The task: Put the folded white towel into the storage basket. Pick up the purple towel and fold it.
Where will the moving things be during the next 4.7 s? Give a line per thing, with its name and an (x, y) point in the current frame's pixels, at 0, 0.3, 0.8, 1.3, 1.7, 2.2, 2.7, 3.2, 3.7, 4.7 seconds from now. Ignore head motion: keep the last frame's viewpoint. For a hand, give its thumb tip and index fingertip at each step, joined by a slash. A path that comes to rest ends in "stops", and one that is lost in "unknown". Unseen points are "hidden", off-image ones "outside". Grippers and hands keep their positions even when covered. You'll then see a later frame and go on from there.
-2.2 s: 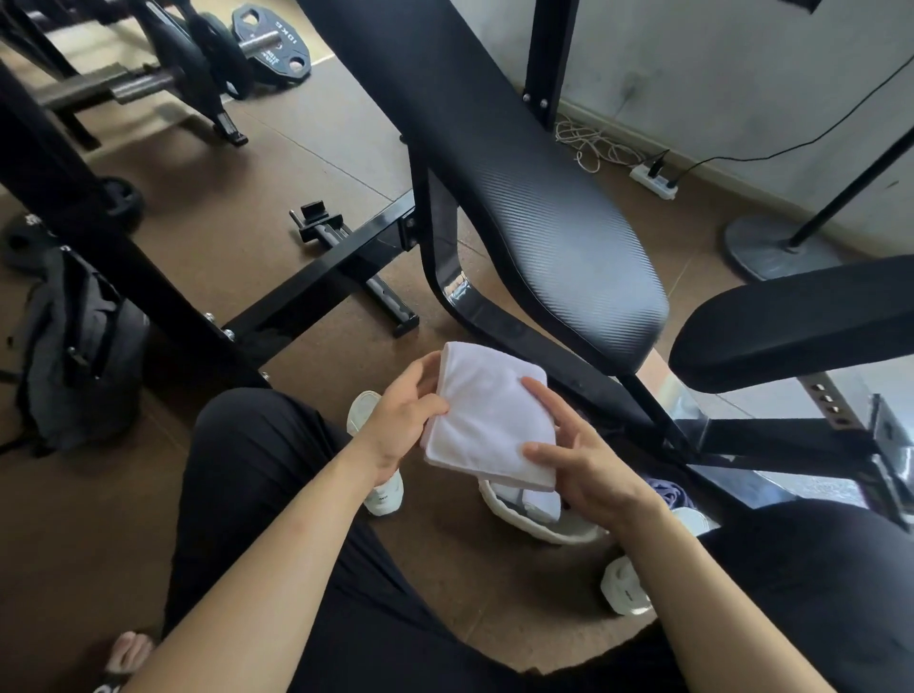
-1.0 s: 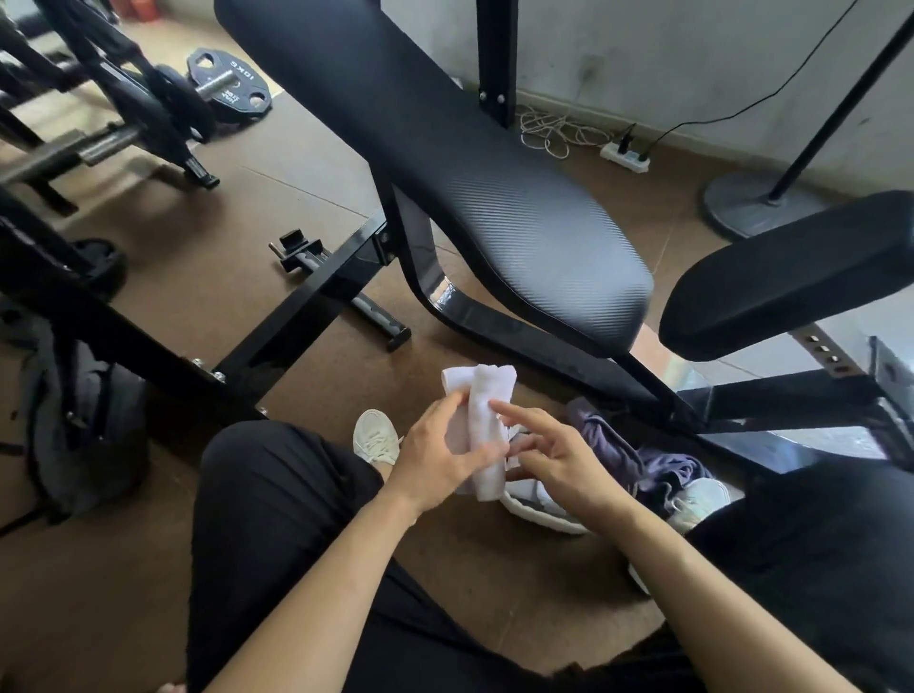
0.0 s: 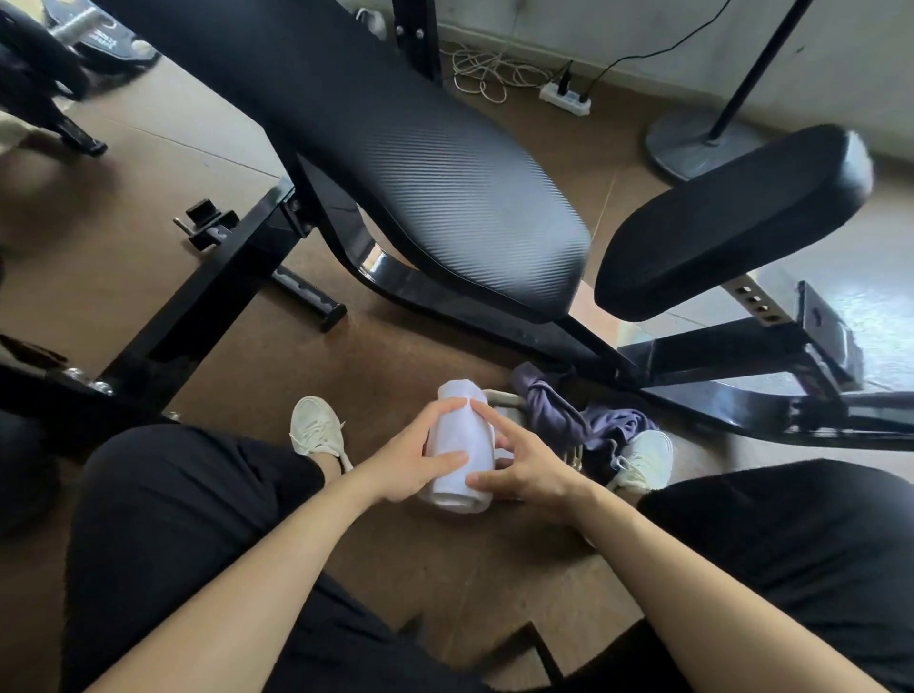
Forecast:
white towel: (461, 444) (491, 444) (505, 447) (535, 453) (527, 458) (531, 460) (520, 460) (529, 464) stops
purple towel: (554, 414) (554, 414) (554, 414) (582, 408) (577, 413) (598, 412) (598, 412) (598, 412) (598, 412) (562, 373)
left hand: (466, 453)/(464, 398) (497, 443)/(497, 402) (513, 442)/(503, 408) (542, 451)/(540, 417) (535, 452)/(519, 422) (536, 460)/(530, 427) (519, 453)/(514, 430) (505, 458)/(503, 427) (515, 449)/(517, 436) (534, 406)/(517, 379)
right hand: (463, 480)/(472, 403) (518, 455)/(524, 412) (550, 427)/(525, 396) (618, 397)/(613, 387) (613, 409)/(609, 399) (548, 457)/(535, 431) (533, 462)/(513, 425) (536, 460)/(523, 429) (552, 452)/(531, 430) (560, 371)/(568, 375)

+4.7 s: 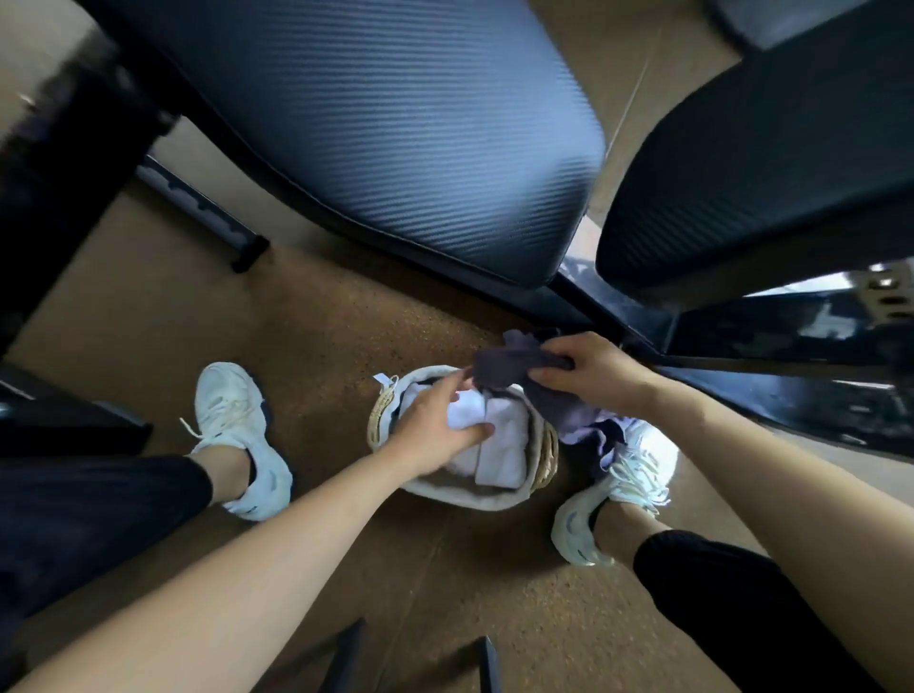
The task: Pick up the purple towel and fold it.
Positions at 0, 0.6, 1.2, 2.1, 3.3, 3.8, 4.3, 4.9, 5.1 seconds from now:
purple towel: (536, 379) (271, 572) outside outside outside (314, 652) outside (265, 642) (314, 598)
left hand: (491, 421)/(475, 372) (197, 458)/(214, 448) outside (67, 653)/(72, 652) outside (195, 609)/(186, 637) (135, 692)/outside (132, 668)/(116, 686) (131, 671)/(115, 671)
right hand: (533, 374)/(544, 383) (264, 606)/(300, 542) outside/(168, 684) (281, 645)/(297, 573) (159, 653)/(170, 669) (611, 450)/(598, 461) outside/(155, 664) (417, 487)/(416, 498) (495, 451)/(494, 451)

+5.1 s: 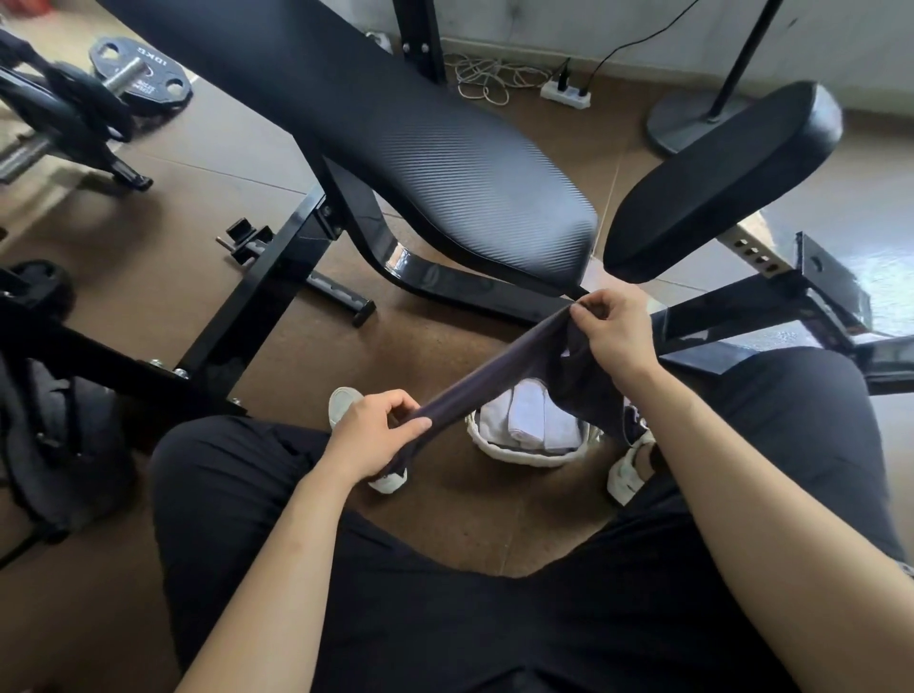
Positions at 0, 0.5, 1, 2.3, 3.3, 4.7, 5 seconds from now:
purple towel: (507, 372) (450, 441) (440, 429) (459, 435) (432, 444) (421, 412) (424, 399)
left hand: (426, 419)/(419, 419) (444, 406)/(448, 396) (403, 423)/(396, 429) (443, 391)/(445, 382) (407, 404)/(417, 394) (325, 374)/(331, 365) (332, 376)/(337, 368)
right hand: (574, 306)/(573, 307) (452, 410)/(438, 393) (458, 396)/(456, 398) (463, 387)/(461, 389) (439, 417)/(428, 406) (527, 390)/(518, 371) (531, 374)/(533, 371)

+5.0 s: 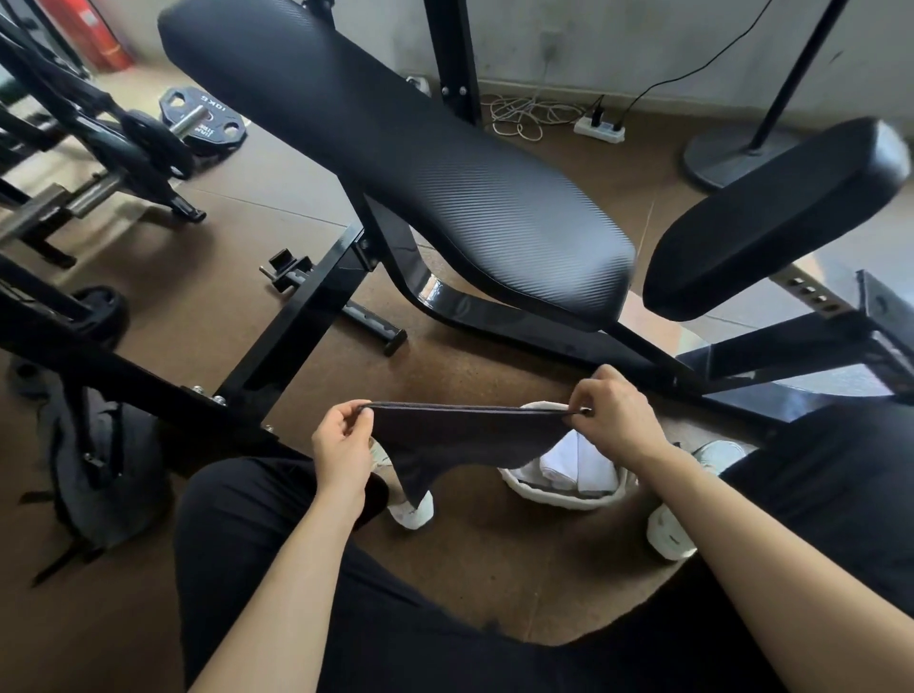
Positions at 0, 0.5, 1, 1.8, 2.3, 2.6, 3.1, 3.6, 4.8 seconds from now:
purple towel: (457, 439) (489, 438) (495, 423) (495, 455) (486, 436) (479, 453) (494, 433) (513, 451) (463, 438)
left hand: (365, 412)/(370, 404) (388, 414)/(392, 407) (390, 409)/(390, 406) (487, 429)/(483, 408) (465, 425)/(466, 410) (447, 427)/(449, 415) (433, 418)/(435, 405) (471, 448)/(467, 424) (380, 379)/(389, 393)
right hand: (568, 416)/(571, 414) (599, 408)/(596, 403) (579, 379)/(583, 385) (513, 447)/(493, 418) (522, 416)/(532, 380) (521, 425)/(523, 419) (540, 400)/(546, 392) (525, 414)/(526, 405) (570, 474)/(569, 473)

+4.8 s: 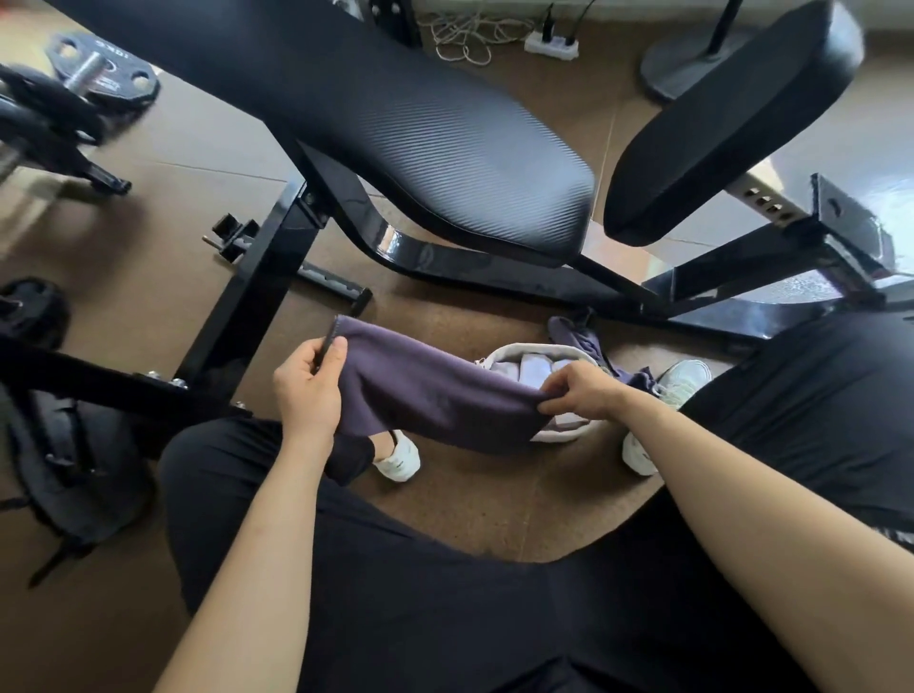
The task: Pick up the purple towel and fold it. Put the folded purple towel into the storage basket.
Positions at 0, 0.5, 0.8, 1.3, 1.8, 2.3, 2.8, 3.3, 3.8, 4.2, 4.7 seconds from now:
purple towel: (433, 390) (453, 377) (473, 373) (487, 386) (477, 373) (465, 375) (469, 372) (484, 378) (478, 380) (513, 409) (514, 401)
left hand: (337, 341)/(348, 355) (337, 349)/(344, 374) (402, 354)/(401, 370) (474, 367)/(471, 361) (453, 355)/(454, 349) (407, 341)/(413, 334) (429, 370)/(408, 316) (484, 398)/(466, 337) (476, 372)/(453, 330) (518, 387)/(499, 364) (504, 382)/(496, 363)
right hand: (543, 411)/(541, 410) (559, 326)/(555, 329) (542, 327)/(538, 325) (494, 353)/(491, 336) (510, 349)/(504, 315) (498, 374)/(493, 317) (502, 385)/(488, 319) (493, 402)/(484, 317) (492, 405)/(489, 329) (515, 417)/(514, 354) (514, 398)/(514, 355)

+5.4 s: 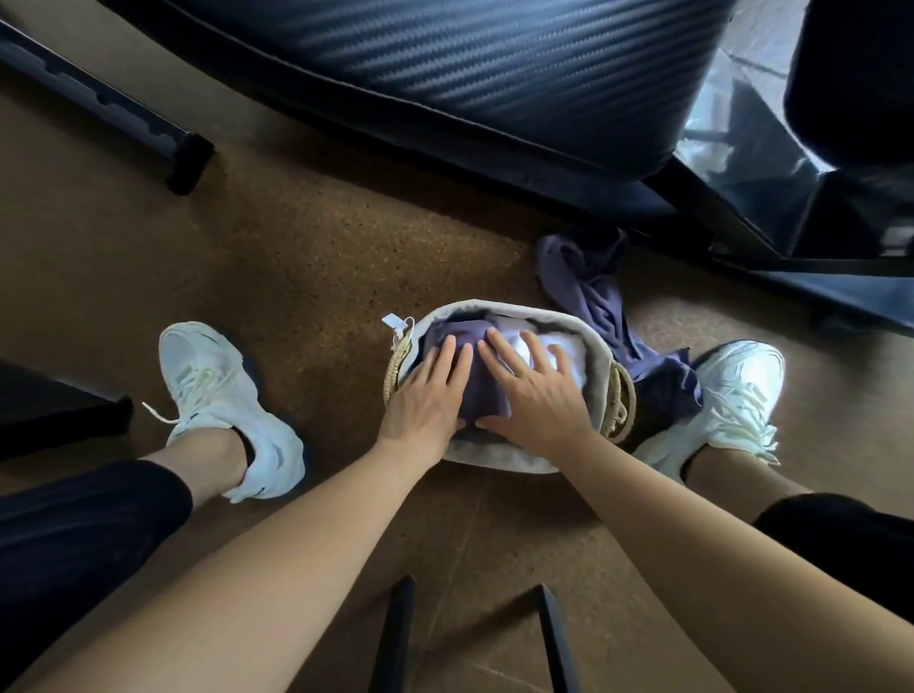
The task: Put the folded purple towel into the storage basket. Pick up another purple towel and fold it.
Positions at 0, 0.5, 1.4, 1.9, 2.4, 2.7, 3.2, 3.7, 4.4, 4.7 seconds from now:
purple towel: (614, 329) (614, 329) (682, 357) outside outside outside outside outside outside outside
left hand: (464, 416)/(464, 338) (467, 409)/(469, 334) (515, 423)/(532, 361) outside unknown
right hand: (481, 424)/(489, 346) (520, 357)/(529, 336) (742, 393)/(768, 385) unknown

